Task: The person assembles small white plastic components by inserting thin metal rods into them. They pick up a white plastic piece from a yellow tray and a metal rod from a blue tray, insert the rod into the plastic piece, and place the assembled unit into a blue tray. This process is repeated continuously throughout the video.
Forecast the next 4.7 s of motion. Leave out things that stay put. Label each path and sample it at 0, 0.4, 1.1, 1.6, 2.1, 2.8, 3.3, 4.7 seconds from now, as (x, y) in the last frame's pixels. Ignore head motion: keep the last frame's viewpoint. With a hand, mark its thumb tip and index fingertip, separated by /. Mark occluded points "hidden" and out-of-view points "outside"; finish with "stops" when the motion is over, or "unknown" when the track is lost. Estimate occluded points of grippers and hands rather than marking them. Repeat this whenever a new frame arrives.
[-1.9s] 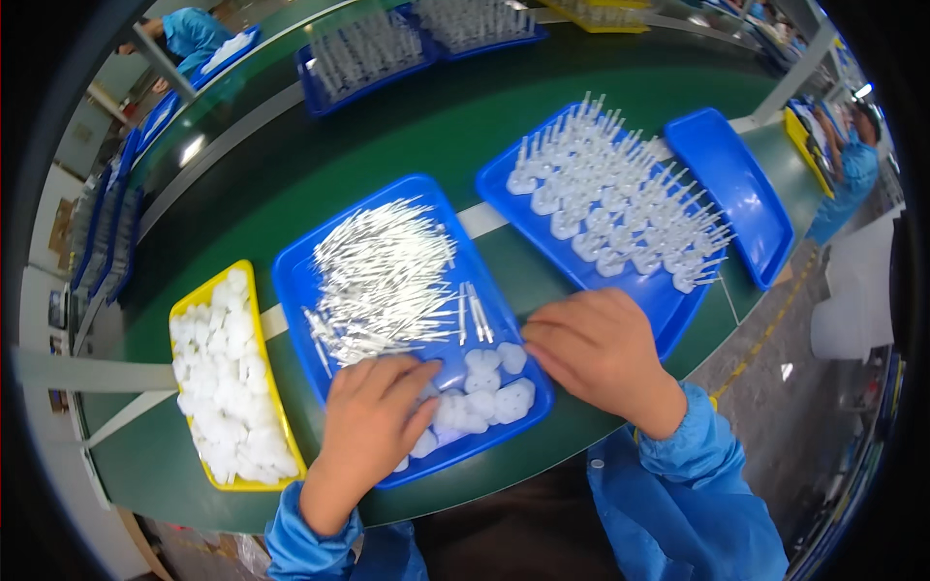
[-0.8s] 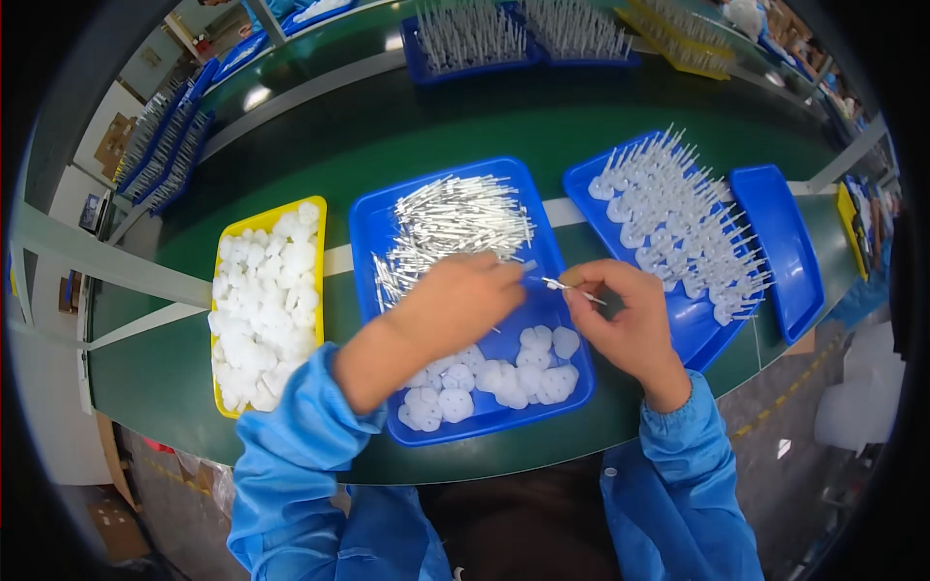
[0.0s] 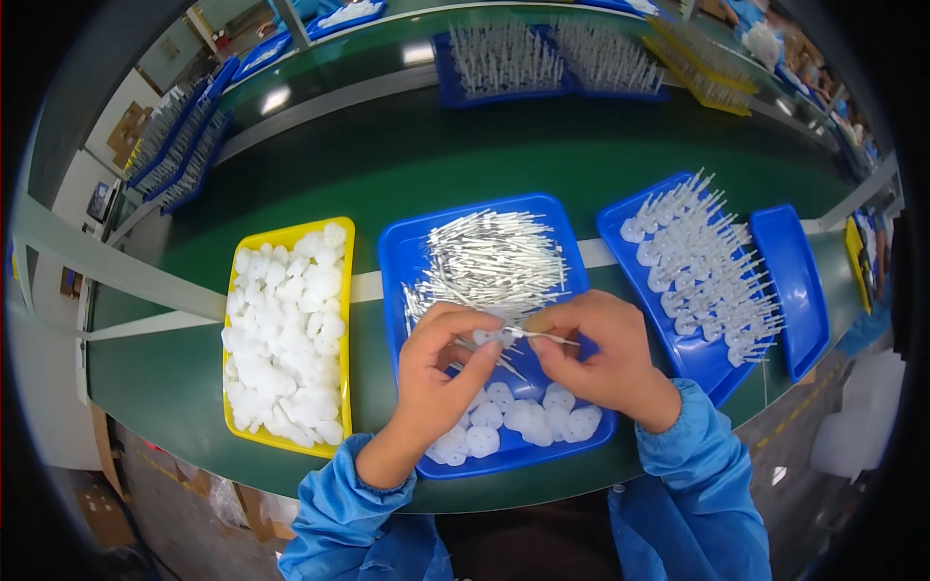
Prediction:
white plastic disc: (491, 337) (484, 325) (489, 332) (497, 343) (504, 341) (520, 360) (457, 316) (476, 322)
thin white metal-tipped rod: (541, 336) (530, 341) (516, 338) (511, 336) hidden hidden (475, 356) (494, 357)
left hand: (496, 348)/(499, 311) (487, 345)/(481, 300) (485, 348)/(493, 310) (490, 361)/(497, 321) (509, 365)/(501, 315) (509, 372)/(519, 337) (461, 330)/(457, 302) (475, 339)/(477, 301)
right hand: (535, 344)/(533, 327) (521, 347)/(519, 328) (506, 352)/(512, 346) (511, 347)/(514, 338) (528, 358)/(527, 321) (535, 353)/(534, 333) (548, 362)/(536, 347) (511, 344)/(506, 331)

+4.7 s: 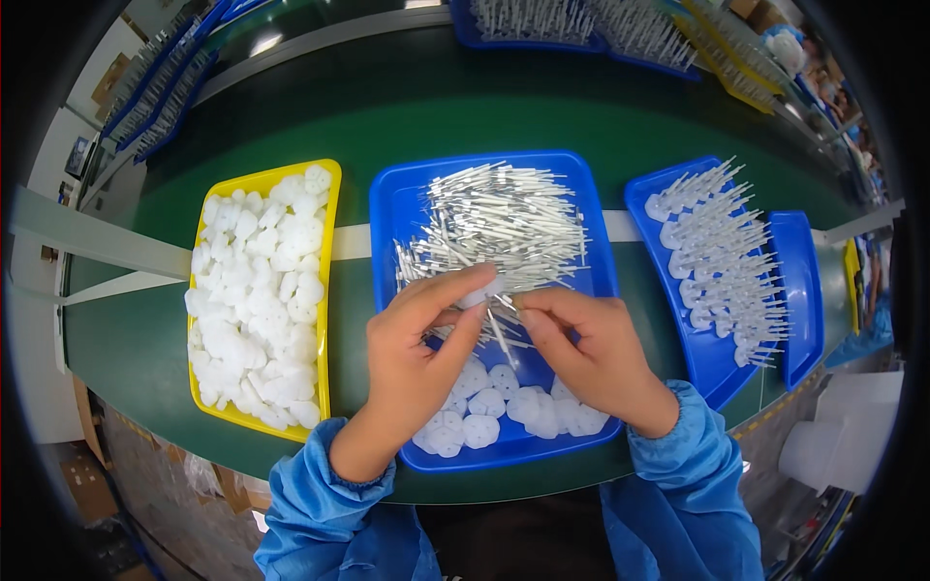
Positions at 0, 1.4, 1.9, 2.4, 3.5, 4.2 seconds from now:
white plastic disc: (481, 293) (513, 342) (523, 342) (477, 305) (493, 305) (504, 317)
thin white metal-tipped rod: (500, 337) hidden hidden (462, 348) (509, 333) (518, 357)
thin white metal-tipped rod: (516, 308) hidden hidden (494, 343) (518, 331) (530, 354)
left hand: (478, 313)/(485, 269) (518, 356)/(529, 311) (517, 360)/(530, 317) (464, 303)/(476, 264) (474, 321)/(494, 277) (485, 334)/(510, 293)
right hand: (521, 324)/(516, 307) (525, 341)/(529, 304) (544, 330)/(547, 312) (559, 340)/(550, 322) (530, 340)/(527, 316) (521, 325)/(533, 320)

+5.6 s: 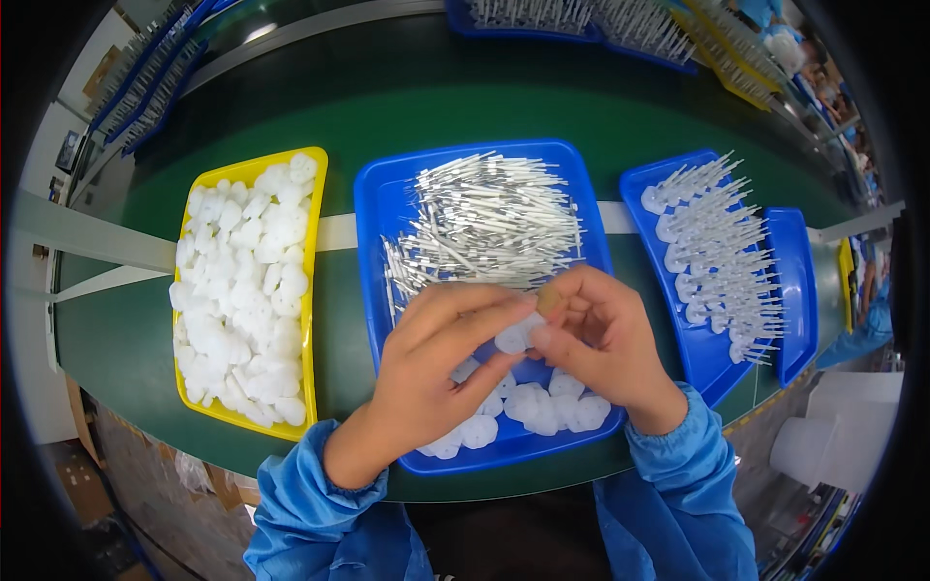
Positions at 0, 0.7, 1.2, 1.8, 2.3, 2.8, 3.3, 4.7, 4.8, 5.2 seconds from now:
white plastic disc: (519, 333) (539, 357) (640, 356) (716, 352) (724, 343) stops
thin white metal-tipped rod: hidden (566, 367) (656, 369) (726, 367) hidden hidden hidden hidden hidden hidden
thin white metal-tipped rod: hidden (565, 362) (660, 361) (733, 356) hidden hidden hidden hidden hidden hidden
left hand: (508, 356)/(527, 304) (504, 365)/(542, 321) (508, 365)/(518, 352) (451, 356)/(466, 338) (438, 345)/(453, 332) (441, 364)/(455, 340) (443, 367)/(460, 341) (435, 356)/(453, 325) (443, 358)/(455, 319) (426, 354)/(440, 333)
right hand: (533, 340)/(534, 311) (563, 370)/(562, 352) (549, 370)/(551, 362) (712, 376)/(724, 373) (692, 380)/(714, 362) (701, 374)/(727, 363) (705, 374)/(725, 363) (727, 356)/(734, 357) stops

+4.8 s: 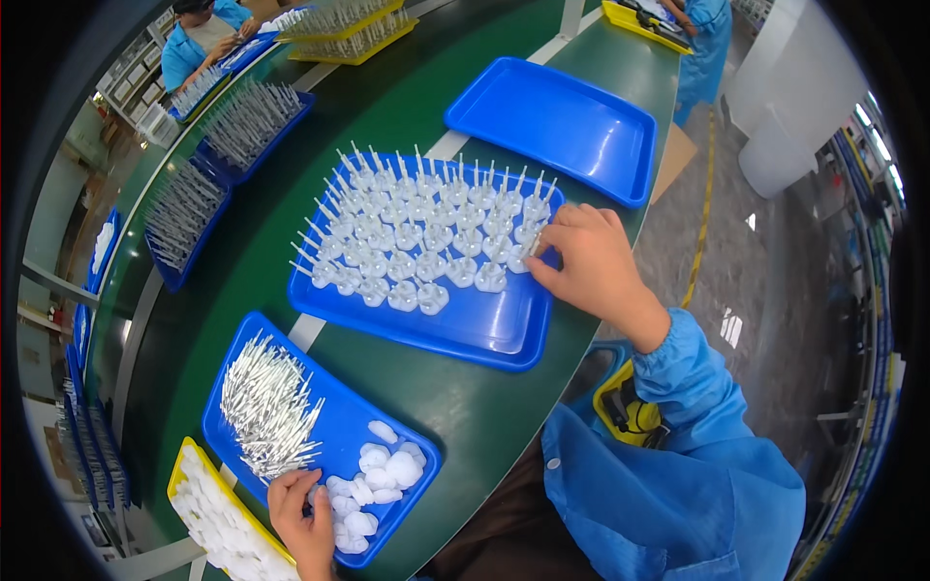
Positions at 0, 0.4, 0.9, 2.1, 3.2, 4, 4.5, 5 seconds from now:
white plastic disc: (519, 257) (520, 258) (520, 257) (487, 285) hidden hidden hidden hidden
white plastic disc: hidden hidden hidden hidden (264, 488) (270, 470) stops
left hand: (327, 492)/(309, 468) (321, 496)/(314, 480) (322, 496)/(316, 479) (341, 500)/(325, 480) (266, 493)/(256, 479) (283, 481)/(257, 458) stops
right hand: (536, 265)/(546, 256) (536, 260)/(547, 256) (548, 259)/(552, 254) (544, 323)/(540, 310) (272, 432)/(269, 429) (311, 461)/(284, 459) stops

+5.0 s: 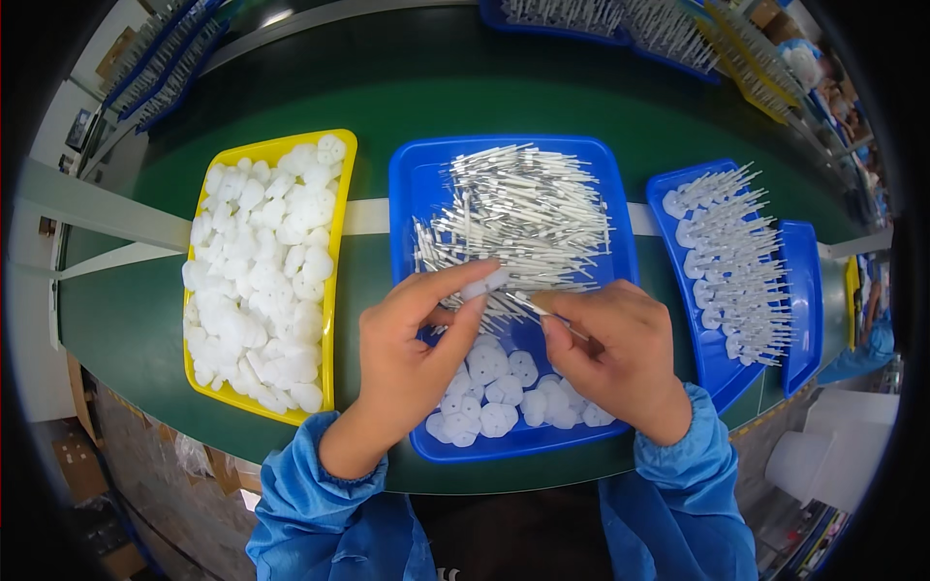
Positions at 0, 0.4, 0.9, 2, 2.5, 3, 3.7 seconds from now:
white plastic disc: (485, 283) (496, 292) (497, 304) (507, 317) (515, 320) (515, 319) (449, 276)
thin white metal-tipped rod: (552, 318) (536, 314) (520, 304) hidden hidden hidden (472, 320)
left hand: (478, 303)/(486, 260) (487, 314)/(497, 270) (485, 327)/(502, 282) (510, 342)/(512, 289) (506, 347)/(518, 286) (505, 347)/(521, 285) (453, 290)/(455, 245)
right hand: (550, 325)/(542, 300) (529, 327)/(536, 311) (528, 316)/(538, 302) (547, 350)/(530, 322) (551, 356)/(533, 323) (555, 356)/(538, 313) (558, 310)/(554, 300)

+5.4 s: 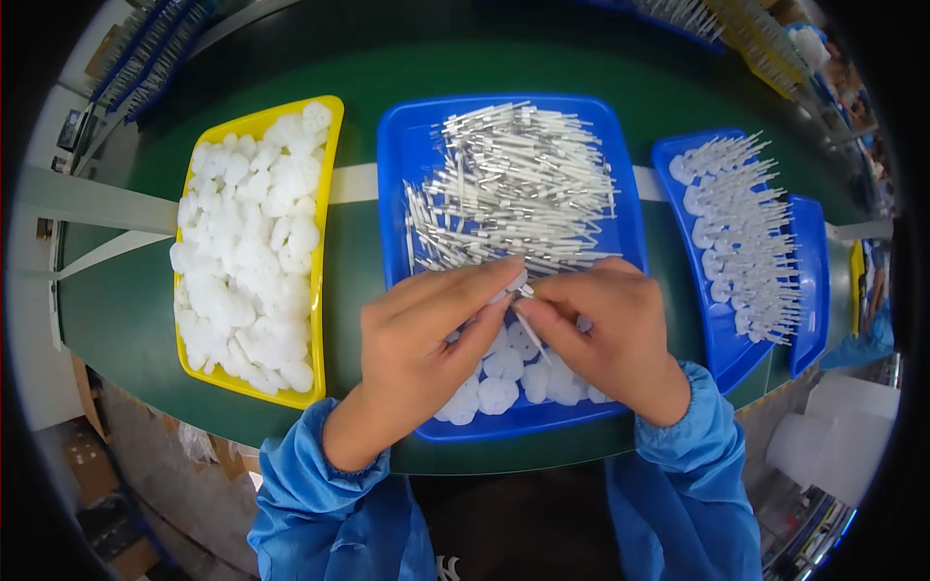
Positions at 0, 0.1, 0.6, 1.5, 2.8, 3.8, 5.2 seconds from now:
white plastic disc: (510, 285) (510, 290) (505, 293) (511, 303) (500, 286) (530, 333) (503, 286)
thin white metal-tipped rod: (532, 334) (530, 329) (535, 331) hidden (533, 297) hidden (503, 333)
thin white metal-tipped rod: (530, 295) (535, 295) (557, 306) hidden (556, 292) hidden (536, 330)
left hand: (492, 297)/(514, 258) (495, 305)/(517, 263) (493, 316)/(515, 263) (517, 338)/(515, 268) (507, 324)/(505, 257) (546, 372)/(542, 304) (489, 317)/(516, 247)
right hand: (523, 311)/(534, 298) (525, 307)/(537, 299) (525, 307)/(536, 301) (555, 324)/(530, 299) (547, 301)/(555, 283) (544, 324)/(550, 302) (546, 309)/(545, 283)

